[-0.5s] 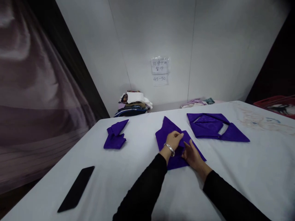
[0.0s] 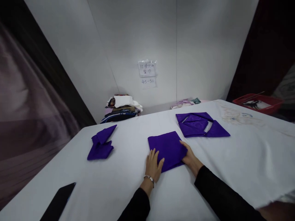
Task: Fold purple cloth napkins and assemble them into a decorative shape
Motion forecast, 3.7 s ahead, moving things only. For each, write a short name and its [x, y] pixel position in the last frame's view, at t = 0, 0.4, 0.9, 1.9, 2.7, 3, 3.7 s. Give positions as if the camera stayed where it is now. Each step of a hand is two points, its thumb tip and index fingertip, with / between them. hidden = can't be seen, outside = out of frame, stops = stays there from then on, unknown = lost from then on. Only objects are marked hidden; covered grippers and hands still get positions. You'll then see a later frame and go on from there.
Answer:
left hand: [163, 159]/[159, 151] [167, 162]/[162, 152] [168, 162]/[163, 153] [168, 163]/[162, 153] [164, 170]/[165, 166] [163, 170]/[165, 170] [171, 174]/[165, 158]
right hand: [180, 141]/[174, 144] [180, 145]/[176, 144] [182, 146]/[179, 139] [170, 163]/[168, 153] [198, 158]/[193, 153] [195, 160]/[190, 156] [148, 161]/[144, 152]

